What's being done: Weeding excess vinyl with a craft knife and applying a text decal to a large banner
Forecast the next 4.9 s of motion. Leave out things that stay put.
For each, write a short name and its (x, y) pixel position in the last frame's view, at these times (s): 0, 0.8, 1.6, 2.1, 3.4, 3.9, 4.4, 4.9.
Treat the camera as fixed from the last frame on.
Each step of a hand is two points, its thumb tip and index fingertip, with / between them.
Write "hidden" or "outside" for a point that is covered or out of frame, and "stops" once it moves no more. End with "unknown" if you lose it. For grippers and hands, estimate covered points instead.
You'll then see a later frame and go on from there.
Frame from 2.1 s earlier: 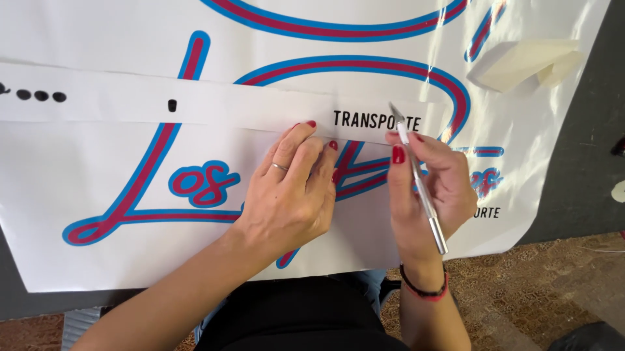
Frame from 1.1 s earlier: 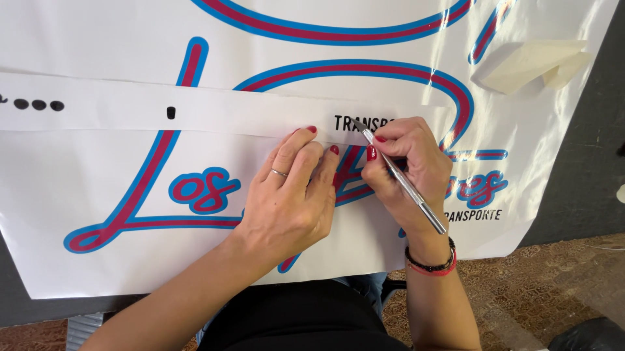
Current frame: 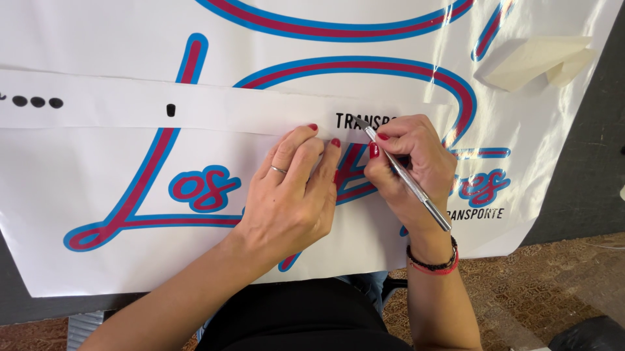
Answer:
silver craft knife: (403, 174) (411, 180) (404, 202) (369, 200) (380, 195) stops
left hand: (328, 164)/(333, 146) (353, 162)/(347, 115) (340, 160)/(344, 109) (330, 117)/(344, 117) (332, 110)/(346, 109) (336, 120)/(348, 109) (336, 112)/(346, 108) (336, 121)/(348, 107)
right hand: (379, 147)/(382, 148) (385, 154)/(390, 157) (379, 158)/(390, 169) (361, 160)/(366, 170) (370, 160)/(376, 169) (365, 158)/(370, 168) stops

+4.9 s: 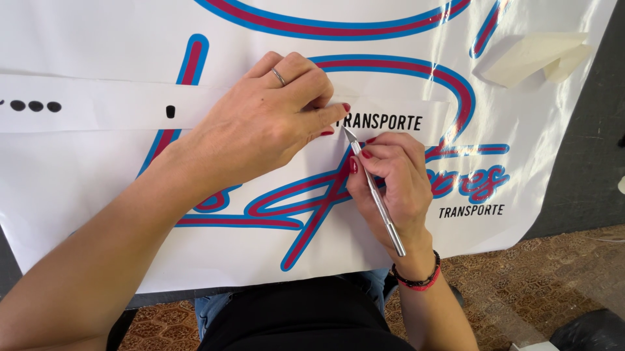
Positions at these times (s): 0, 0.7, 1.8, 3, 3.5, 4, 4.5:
silver craft knife: (375, 191) (377, 186) (378, 189) (381, 190) (398, 190) (450, 185) (390, 183)
left hand: (330, 118)/(342, 104) (329, 107)/(342, 104) (333, 126)/(339, 99) (327, 114)/(348, 112) (332, 107)/(331, 122) (318, 109)/(319, 128) (316, 105)/(312, 123)
right hand: (360, 155)/(365, 163) (363, 151)/(370, 160) (362, 154)/(366, 161) (372, 150)/(372, 163) (379, 154)/(386, 160) (422, 147)/(438, 138) (367, 150)/(366, 146)

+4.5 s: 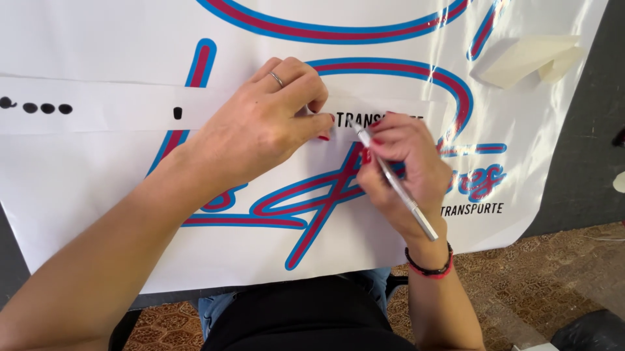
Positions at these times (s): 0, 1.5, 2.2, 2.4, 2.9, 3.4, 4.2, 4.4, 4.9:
silver craft knife: (394, 181) (379, 184) (419, 179) (458, 184) (539, 286) (457, 307) (474, 299) (464, 306) (443, 301)
left hand: (322, 106)/(318, 124) (323, 105)/(316, 124) (347, 153)/(317, 129) (351, 174)/(353, 116) (271, 254)/(313, 187) (348, 289)/(393, 241) (360, 306)/(404, 250) (358, 300)/(404, 252) (341, 311)/(398, 252)
right hand: (371, 150)/(370, 146) (360, 148)/(367, 163) (395, 144)/(401, 149) (434, 137)/(439, 153) (541, 251)/(521, 229) (420, 267)/(439, 284) (436, 260)/(459, 291) (427, 266)/(454, 300) (425, 263)/(443, 298)

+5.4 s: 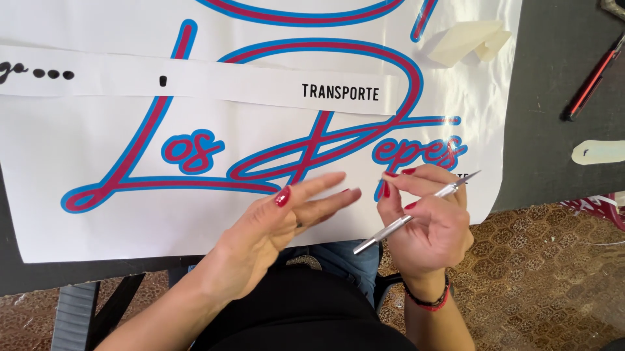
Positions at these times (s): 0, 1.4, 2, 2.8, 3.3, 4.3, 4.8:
silver craft knife: (415, 214) (397, 221) (389, 229) (387, 227) (365, 223) (413, 238) (359, 282)
left hand: (292, 205)/(346, 183) (274, 169)/(355, 193) (283, 192)/(359, 197) (274, 180)/(356, 193) (267, 163)/(357, 161) (246, 251)/(271, 253) (296, 271)/(276, 256)
right hand: (391, 182)/(410, 217) (371, 187)/(393, 221) (364, 195)/(386, 232) (363, 185)/(398, 204) (350, 187)/(381, 203) (380, 200)/(428, 219) (315, 264)/(352, 288)

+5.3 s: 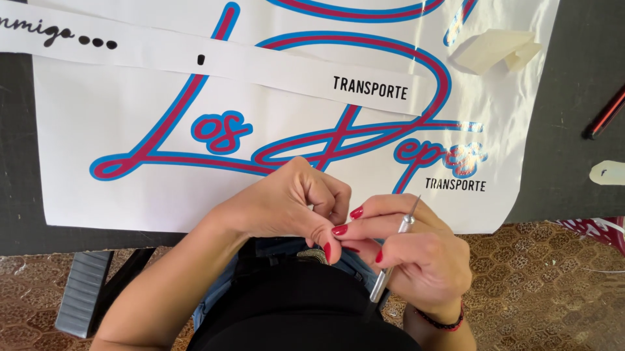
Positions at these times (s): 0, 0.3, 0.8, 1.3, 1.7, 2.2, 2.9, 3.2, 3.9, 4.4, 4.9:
silver craft knife: (393, 255) (391, 255) (464, 209) (423, 221) (416, 230) (587, 214) (588, 203) outside (565, 72) (461, 253) (453, 187)
wide piece of cream transfer tape: (494, 52) (494, 52) (494, 52) (494, 52) (494, 52) (494, 52) (494, 52) (494, 52) (536, 44) (402, 219) (374, 160)
left hand: (340, 259)/(299, 233) (343, 255)/(301, 235) (313, 158)/(382, 162) (323, 187)/(375, 164) (335, 201)/(367, 169) (340, 197)/(359, 198) (310, 159)/(328, 166) (267, 143)/(267, 142) (262, 146)/(266, 135) (384, 211)/(384, 155) (329, 155)/(322, 158)
right hand: (355, 241)/(394, 271) (347, 241)/(389, 260) (446, 169)/(478, 198) (403, 184)/(423, 215) (390, 199)/(411, 219) (612, 191)/(605, 199) (602, 181)/(602, 193) outside (568, 60)/(585, 44) (417, 234)/(463, 260) (436, 151)/(445, 155)

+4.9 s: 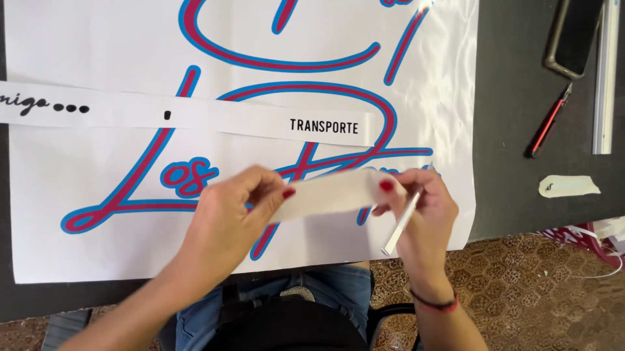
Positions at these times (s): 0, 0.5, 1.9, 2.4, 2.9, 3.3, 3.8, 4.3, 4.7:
silver craft knife: (407, 212) (385, 149) (338, 178) (327, 186) (295, 184) (344, 188) (338, 151) (337, 149) (354, 155)
wide piece of cream transfer tape: (332, 193) (328, 139) (321, 136) (321, 138) (327, 138) (320, 139) (312, 142) stops
left hand: (289, 192)/(284, 195) (289, 113)/(268, 127) (286, 114)/(270, 125) (286, 113)/(270, 128) (285, 120)/(268, 128) (283, 118)/(268, 125) (284, 121)/(268, 124) (280, 121)/(268, 128) (288, 121)/(280, 131)
right hand: (388, 181)/(397, 183) (366, 124)/(375, 139) (330, 149)/(335, 144) (323, 159)/(322, 135) (295, 153)/(295, 150) (351, 156)/(347, 131) (336, 132)/(299, 130) (334, 135)/(300, 132) (352, 140)/(317, 135)

